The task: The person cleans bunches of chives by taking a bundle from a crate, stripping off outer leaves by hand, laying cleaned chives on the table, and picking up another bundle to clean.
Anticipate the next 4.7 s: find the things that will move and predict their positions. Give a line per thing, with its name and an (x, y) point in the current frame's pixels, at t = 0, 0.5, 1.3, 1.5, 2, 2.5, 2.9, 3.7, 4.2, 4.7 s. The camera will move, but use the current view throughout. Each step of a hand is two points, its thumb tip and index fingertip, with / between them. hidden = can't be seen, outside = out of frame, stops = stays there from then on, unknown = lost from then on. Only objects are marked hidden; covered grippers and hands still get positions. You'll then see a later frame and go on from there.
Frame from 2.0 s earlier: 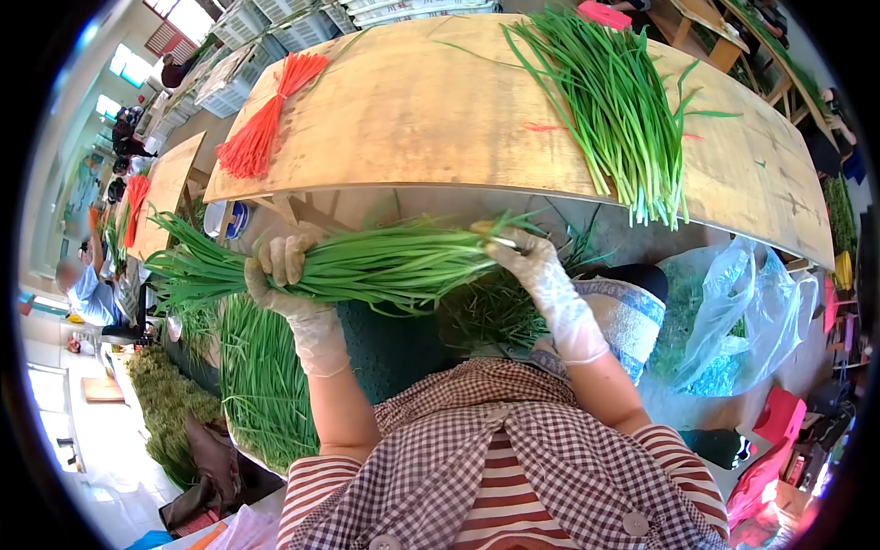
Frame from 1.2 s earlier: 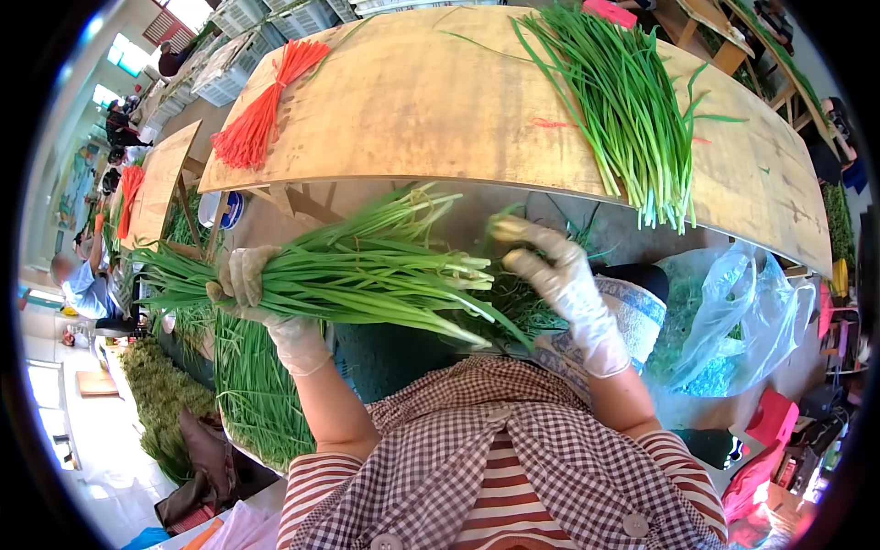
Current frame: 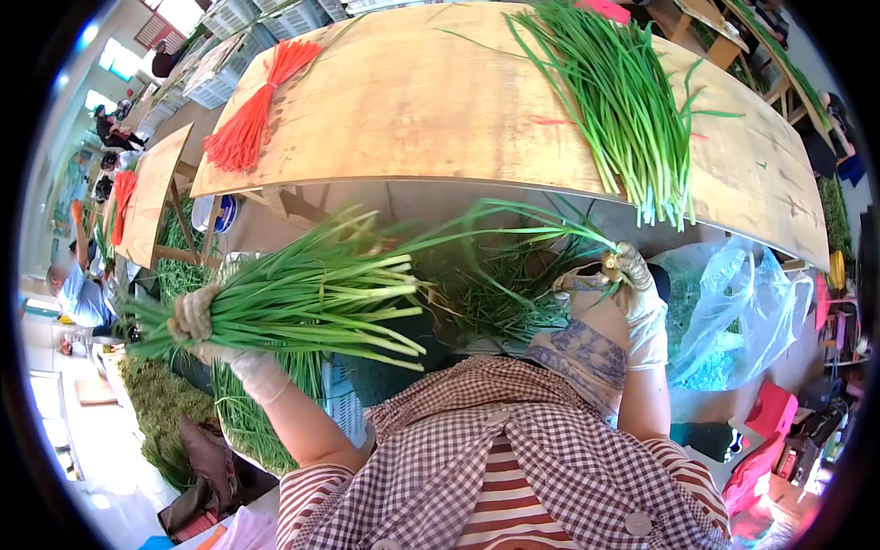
large bunch of green chives: (282, 305) (377, 217) (275, 246) (291, 236) (314, 225) (290, 275) (328, 257) (352, 277) (333, 278) (348, 281)
left hand: (173, 312)/(189, 331) (425, 260)/(434, 253) (366, 228)/(338, 235) (388, 231)/(355, 233) (411, 242)/(381, 238) (278, 241)/(283, 237) (211, 249)/(224, 242) (239, 275)/(256, 296) (225, 274)/(235, 293) (243, 272)/(254, 288)
right hand: (614, 259)/(616, 250) (467, 306)/(482, 290) (437, 279)/(442, 264) (463, 265)/(463, 256) (480, 277)/(481, 255) (680, 54)/(676, 47) (494, 281)/(488, 244) (464, 254)/(469, 240) (560, 271)/(542, 273) (449, 272)/(446, 217)

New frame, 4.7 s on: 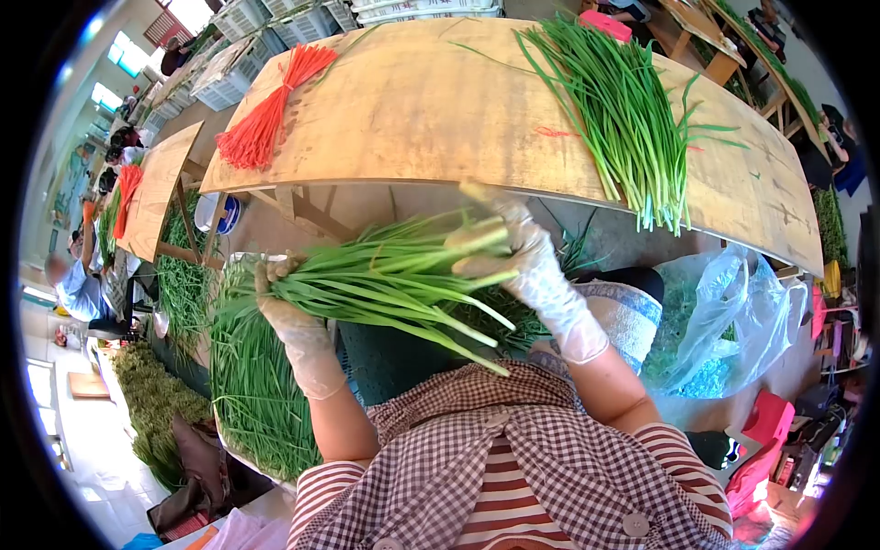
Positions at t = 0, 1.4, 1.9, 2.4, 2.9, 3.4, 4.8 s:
large bunch of green chives: (360, 278) (339, 288) (327, 288) (332, 288) (338, 290) (331, 298) (299, 328)
left hand: (257, 264)/(267, 280) (218, 261)/(234, 282) (208, 268)/(222, 288) (210, 271)/(227, 293) (215, 265)/(230, 288) (194, 283)/(213, 296) (164, 338)/(185, 339)
right hand: (465, 266)/(463, 216) (473, 253)/(469, 230) (523, 257)/(524, 255) (441, 259)/(433, 248) (446, 242)/(435, 252) (567, 248)/(551, 266) (524, 239)/(517, 229)

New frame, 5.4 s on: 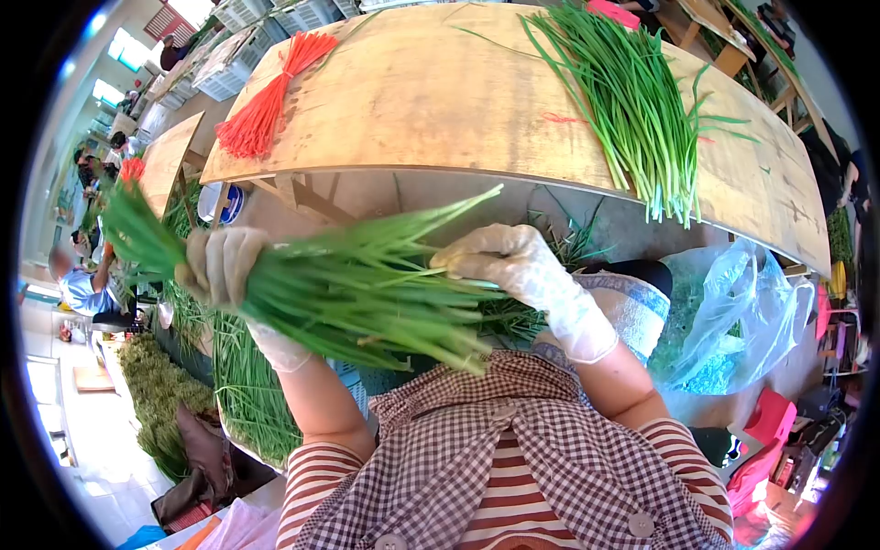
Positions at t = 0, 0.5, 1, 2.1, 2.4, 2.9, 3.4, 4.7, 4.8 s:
large bunch of green chives: (316, 286) (325, 257) (327, 271) (313, 272) (315, 276) (324, 262) (319, 265) (329, 257) (330, 259)
left hand: (176, 267)/(200, 284) (196, 241)/(213, 263) (187, 266)/(210, 282) (180, 269)/(196, 291) (188, 269)/(195, 285) (194, 265)/(202, 271) (191, 262)/(203, 281) (200, 267)/(214, 277) (202, 266)/(216, 280)
right hand: (465, 268)/(449, 252) (544, 235)/(532, 223) (513, 266)/(482, 244) (546, 248)/(537, 227) (516, 240)/(505, 232) (513, 225)/(502, 210) (496, 244)/(471, 238) (481, 264)/(474, 239) (456, 256)/(448, 242)

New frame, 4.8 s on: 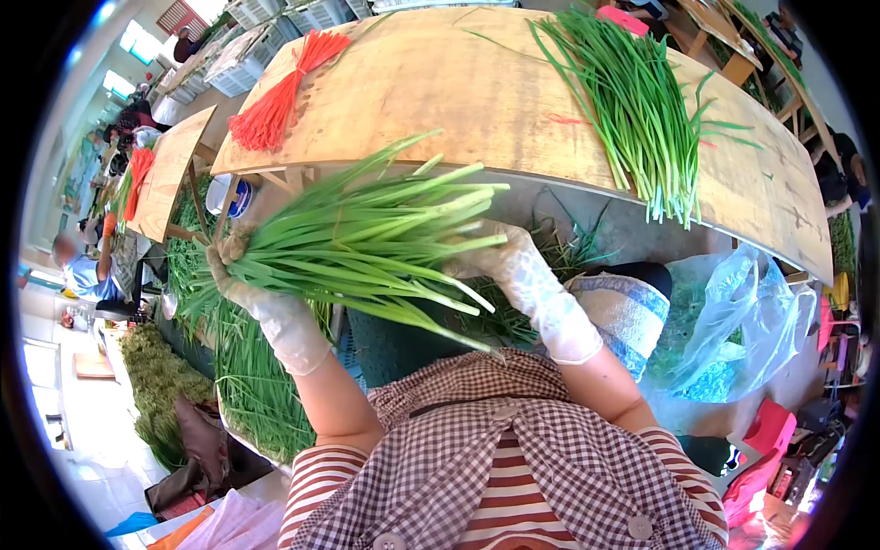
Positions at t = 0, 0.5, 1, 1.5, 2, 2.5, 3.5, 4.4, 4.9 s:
large bunch of green chives: (337, 247) (341, 245) (328, 248) (338, 255) (287, 240) (417, 78) (462, 67) stops
small handful of chives: hidden hidden hidden hidden hidden hidden (380, 128) (376, 130) (363, 148)
left hand: (211, 250)/(224, 263) (214, 241)/(226, 254) (196, 243)/(205, 256) (204, 230)/(213, 249) (160, 152)/(170, 165) (336, 4)/(328, 14) (395, 188)/(408, 181) (388, 176)/(397, 176) (362, 187)/(376, 190)
right hand: (458, 247)/(451, 235) (507, 226)/(508, 194) (566, 218)/(557, 216) (455, 279)/(441, 248) (538, 281)/(565, 190) (472, 84)/(478, 47) (409, 195)/(419, 191) (430, 207)/(431, 215) (533, 106)/(534, 94)

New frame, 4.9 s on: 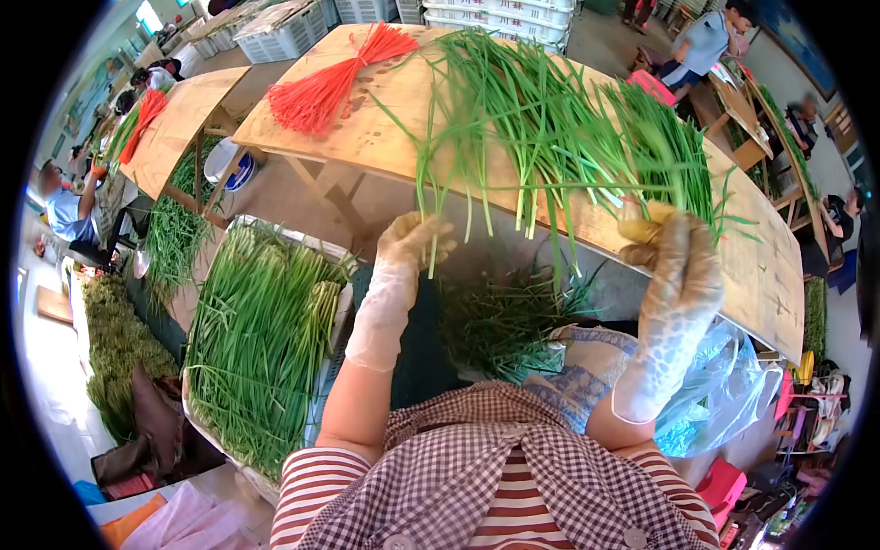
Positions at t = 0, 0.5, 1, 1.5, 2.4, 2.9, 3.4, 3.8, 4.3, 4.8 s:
small handful of chives: (437, 172) (455, 188) (452, 195) (447, 194) (426, 154) (448, 171) (454, 173) (437, 135) (452, 177) (439, 163)
left hand: (429, 212)/(437, 218) (447, 234)/(469, 234) (449, 228)/(475, 225) (462, 232)/(472, 231) (456, 189)/(449, 203) (475, 220)/(484, 226) (476, 201)/(495, 198) (451, 156)/(461, 168) (489, 205)/(497, 211) (471, 183)/(477, 185)
right hand: (663, 218)/(659, 203) (491, 239)/(497, 241) (463, 250)/(467, 250) (483, 251)/(484, 248) (475, 232)/(467, 240) (480, 241)/(476, 243) (528, 285)/(540, 251) (526, 203)/(537, 194) (512, 239)/(525, 232) (522, 333)/(524, 323)

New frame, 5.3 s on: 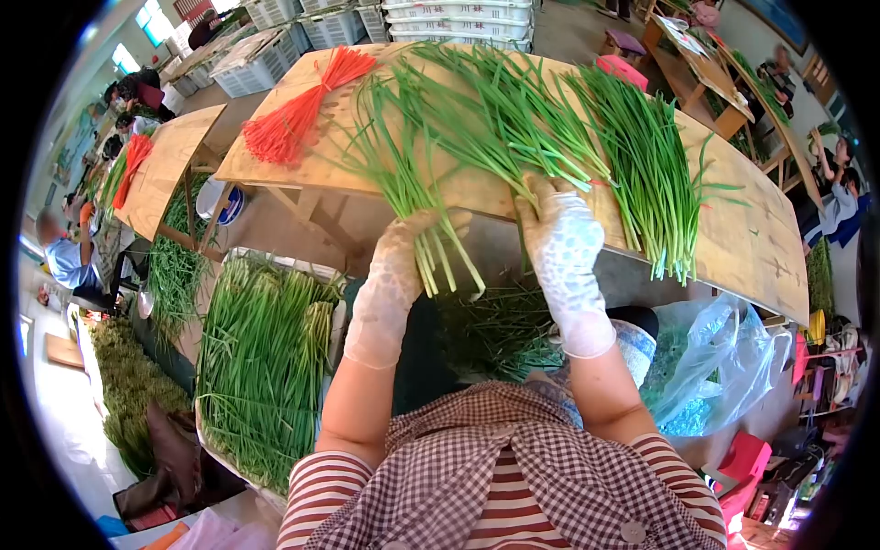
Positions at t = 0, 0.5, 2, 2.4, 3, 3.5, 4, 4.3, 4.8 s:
small handful of chives: (408, 190) (400, 188) (429, 176) (381, 159) (409, 185) (413, 175) (416, 191) (450, 195) (417, 172)
left hand: (431, 207)/(444, 206) (440, 209)/(448, 208) (467, 200)/(477, 201) (413, 163)/(421, 164) (447, 198)/(452, 208) (446, 195)/(454, 204) (447, 218)/(457, 221) (513, 242)/(504, 232) (478, 190)/(480, 181)
right hand: (514, 209)/(527, 202) (492, 274)/(490, 274) (490, 234)/(488, 227) (488, 331)/(492, 323) (499, 242)/(512, 237) (483, 246)/(489, 241) (552, 259)/(542, 266) (528, 182)/(511, 184) (557, 295)/(551, 292)

